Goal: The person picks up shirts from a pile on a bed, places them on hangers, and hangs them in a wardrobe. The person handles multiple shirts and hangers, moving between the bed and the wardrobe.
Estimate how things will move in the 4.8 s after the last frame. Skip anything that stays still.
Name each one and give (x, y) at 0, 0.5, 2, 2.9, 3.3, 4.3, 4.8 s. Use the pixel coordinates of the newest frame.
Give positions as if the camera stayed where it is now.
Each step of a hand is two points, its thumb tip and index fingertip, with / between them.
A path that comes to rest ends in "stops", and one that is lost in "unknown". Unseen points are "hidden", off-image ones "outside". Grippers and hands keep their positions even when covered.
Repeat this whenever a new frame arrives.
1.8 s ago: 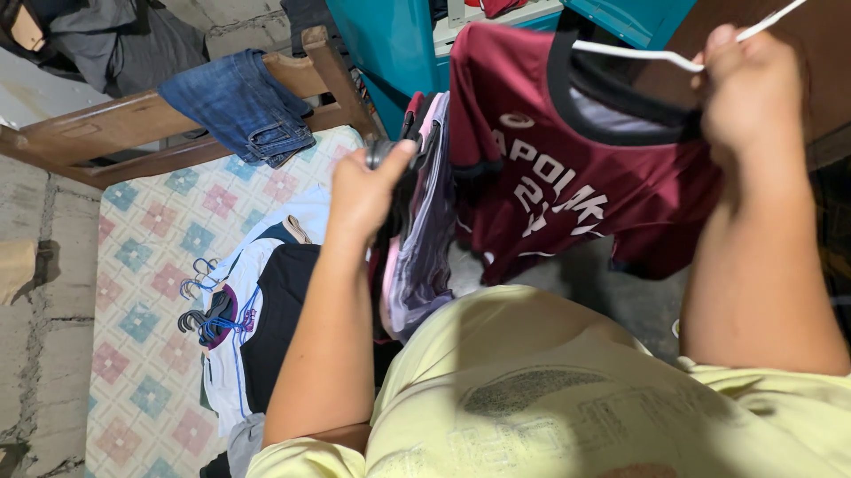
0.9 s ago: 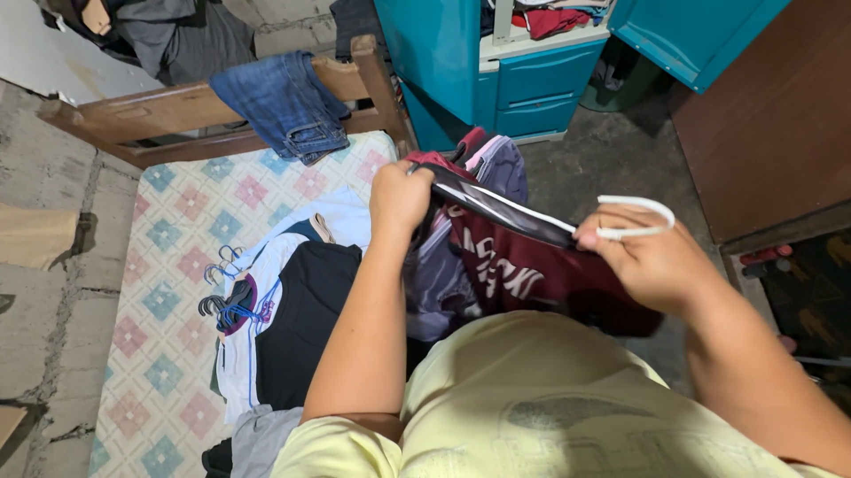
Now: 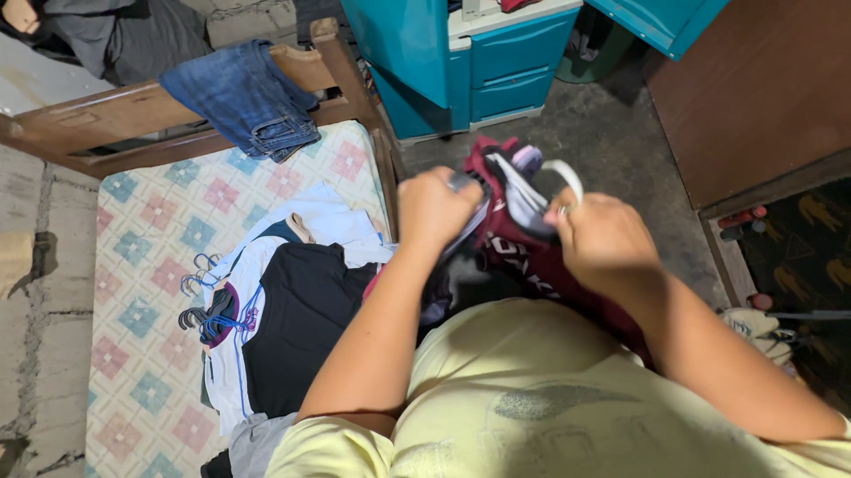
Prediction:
maroon number 23 jersey on white hanger: (532, 246) (612, 196) (369, 252) stops
bunch of red, pink and lavender shirts on black hangers: (455, 252) (452, 207) (416, 337) (714, 77) (798, 39) outside outside
left hand: (476, 185)/(455, 188) (431, 145)/(417, 146) (455, 293)/(432, 270) (683, 21)/outside outside outside outside
right hand: (562, 217)/(564, 219) (724, 146)/(721, 165) (403, 230)/(399, 221) (790, 73)/(758, 46) (749, 46)/(744, 34) outside outside

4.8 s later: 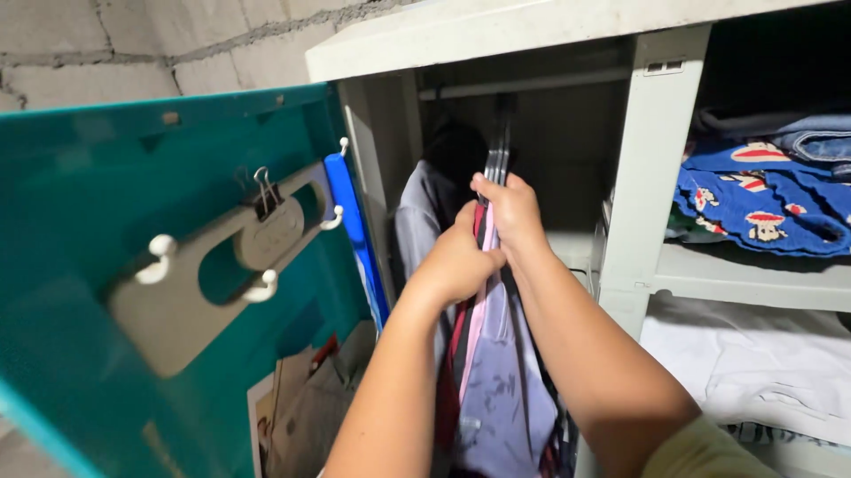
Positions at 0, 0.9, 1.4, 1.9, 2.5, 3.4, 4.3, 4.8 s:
bunch of red, pink and lavender shirts on black hangers: (492, 339) (493, 237) (489, 281) (416, 370) hidden hidden hidden hidden
left hand: (503, 251)/(480, 197) (504, 207)/(448, 173) (486, 267)/(456, 243) outside outside outside unknown
right hand: (478, 175)/(479, 179) (510, 158)/(487, 156) (496, 325)/(487, 320) outside outside outside outside outside

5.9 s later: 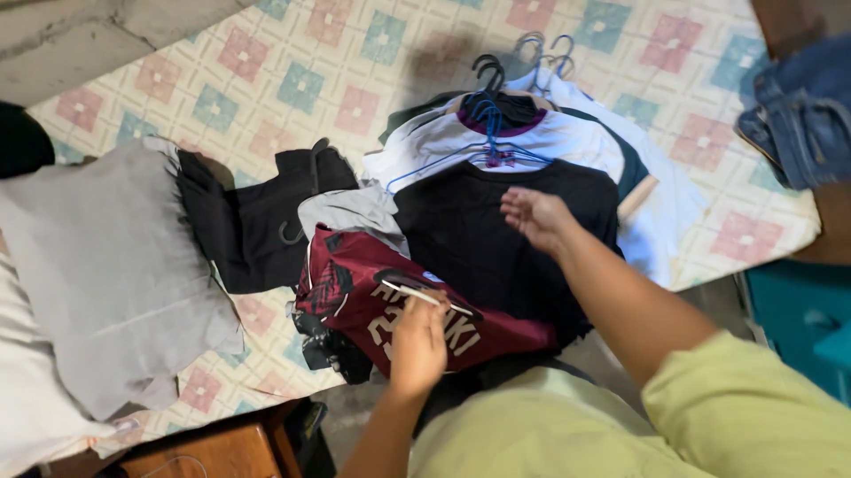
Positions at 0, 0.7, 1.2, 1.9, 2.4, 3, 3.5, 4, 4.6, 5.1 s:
maroon number 23 jersey on white hanger: (412, 312) (380, 232) (403, 244) (403, 287) (369, 298) (360, 295) (343, 287) (325, 294) (318, 292) (324, 287)
black printed T-shirt: (505, 246) (500, 207) (629, 240) outside (453, 268) (425, 273) (466, 242) (498, 240) (562, 198) (543, 235)
blue wire hanger: (492, 150) (498, 121) (707, 131) (571, 202) (477, 251) (460, 235) (541, 184) (604, 164) (705, 139) (668, 166)
teal-blue garment on blue hanger: hidden hidden (604, 232) (741, 233) (428, 227) (433, 236) (413, 239) (395, 248) (407, 259) (412, 251)
left hand: (437, 303)/(442, 296) (410, 269)/(413, 268) (404, 248)/(413, 248) (471, 261)/(473, 260) (470, 289)/(454, 247) (477, 298)/(468, 277) (416, 264)/(418, 256) (359, 250)/(367, 242) (361, 248)/(367, 231) (367, 243)/(373, 223)
right hand: (520, 194)/(510, 189) (485, 107)/(482, 113) (697, 107)/(661, 126) outside (475, 265)/(470, 250) (451, 241)/(446, 230) (550, 173)/(550, 157) (616, 168)/(609, 150) (744, 127)/(729, 119) (671, 161)/(667, 178)

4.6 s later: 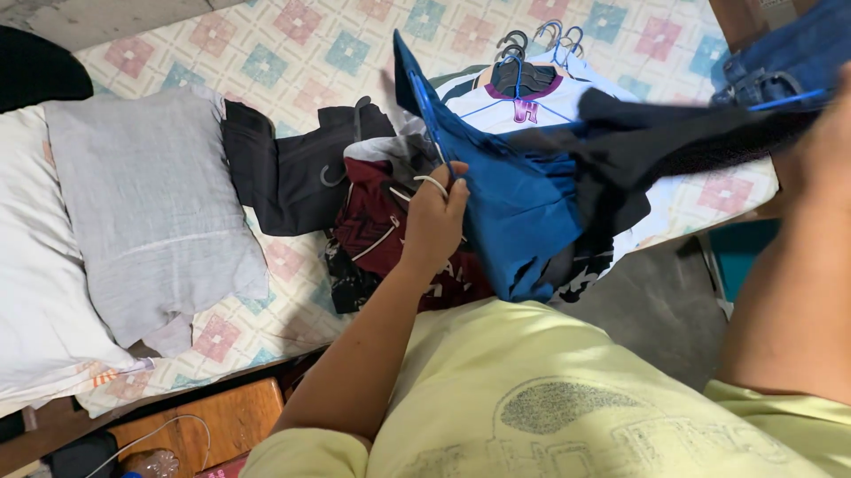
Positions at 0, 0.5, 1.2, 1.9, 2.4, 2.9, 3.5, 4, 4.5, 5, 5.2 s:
maroon number 23 jersey on white hanger: (392, 239) (396, 236) (436, 235) (435, 225) (433, 236) (432, 232) (442, 231) (441, 206) (446, 238) (448, 205) (454, 251)
black printed T-shirt: (652, 153) (662, 168) (627, 177) (585, 183) (579, 196) (589, 194) (579, 204) (568, 188) (596, 156) (643, 148) (628, 195)
blue wire hanger: (785, 104) (775, 112) (712, 138) (612, 193) (630, 165) (747, 94) (774, 165) (607, 176) (715, 165) (713, 213) (719, 253)
teal-blue garment on blue hanger: (505, 199) (509, 193) (622, 268) stops
left hand: (461, 183)/(464, 169) (467, 178)/(467, 163) (495, 155)/(473, 92) (553, 176)/(514, 132) (460, 107)/(459, 92) (477, 106)/(471, 102) (483, 117)/(492, 103) (575, 130)/(565, 93) (520, 162)/(518, 144) (507, 78)/(523, 49) (529, 157)/(515, 139)
right hand: (834, 85)/(809, 85) (786, 102)/(775, 122) (694, 143)/(689, 138) (586, 183)/(596, 184) (655, 169)/(657, 169) (752, 149)/(753, 150) (832, 110)/(847, 126) (578, 137)/(593, 138) (701, 93)/(724, 114) (820, 168)/(812, 176) (787, 201)/(780, 199)

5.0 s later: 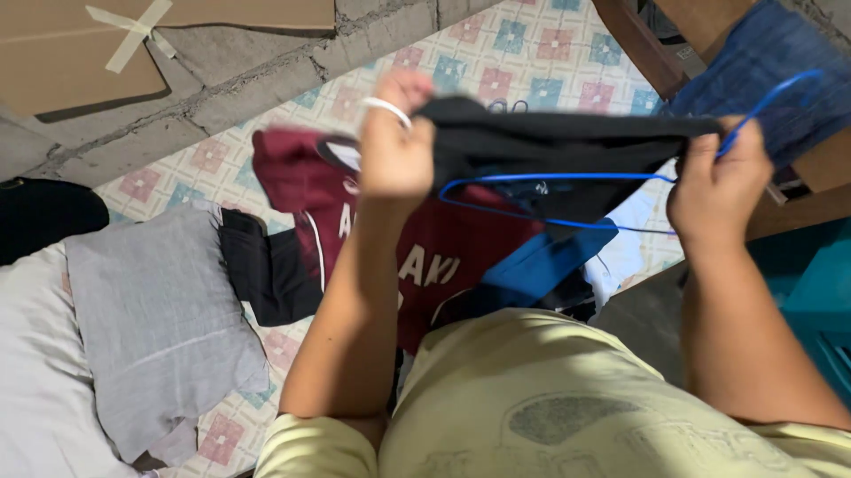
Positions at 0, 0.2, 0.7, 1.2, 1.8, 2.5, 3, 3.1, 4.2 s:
maroon number 23 jersey on white hanger: (406, 239) (427, 281) (438, 257) (511, 222) (534, 241) (530, 239) (528, 227) (531, 237) (514, 222)
black printed T-shirt: (558, 153) (565, 194) (614, 232) (678, 234) (687, 264) (628, 223) (637, 219) (642, 173) (617, 200)
blue wire hanger: (638, 193) (658, 226) (698, 275) (712, 305) (738, 326) (763, 310) (763, 319) (764, 327) (695, 321)
left hand: (429, 121)/(434, 96) (471, 181)/(455, 169) (520, 211)/(541, 203) (616, 158)/(607, 147) (599, 200)/(592, 187) (602, 169)/(607, 161) (658, 156)/(660, 143) (667, 123)/(672, 110) (599, 209)/(603, 211)
right hand: (704, 137)/(701, 144) (695, 169)/(690, 169) (746, 237)/(743, 246) (813, 289)/(807, 290) (830, 319)/(820, 321) (770, 299)/(775, 305) (760, 296)/(759, 303) (753, 309)/(762, 316) (660, 294)/(666, 300)

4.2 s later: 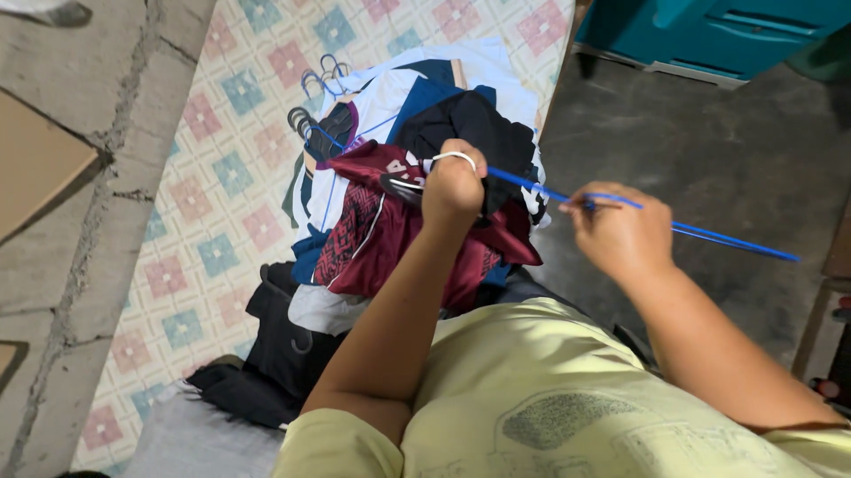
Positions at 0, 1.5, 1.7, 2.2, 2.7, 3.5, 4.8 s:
maroon number 23 jersey on white hanger: (412, 232) (420, 253) (425, 255) (414, 254) (414, 252) (405, 248) (436, 242)
black printed T-shirt: (479, 146) (503, 162) (504, 149) (494, 161) (496, 162) (487, 154) (455, 133)
blue wire hanger: (612, 210) (595, 112) (600, 93) (502, 130) (513, 113) (515, 102) (452, 106)
left hand: (471, 165)/(476, 164) (488, 152)/(492, 137) (472, 145)/(479, 128) (404, 169)/(409, 157) (430, 150)/(433, 138) (323, 132)/(331, 110) (460, 93)/(446, 85)
right hand: (569, 207)/(578, 208) (541, 174)/(596, 159) (527, 177)/(524, 164) (651, 137)/(634, 125) (581, 144)/(573, 119) (639, 117)/(640, 109) (608, 158)/(595, 139)

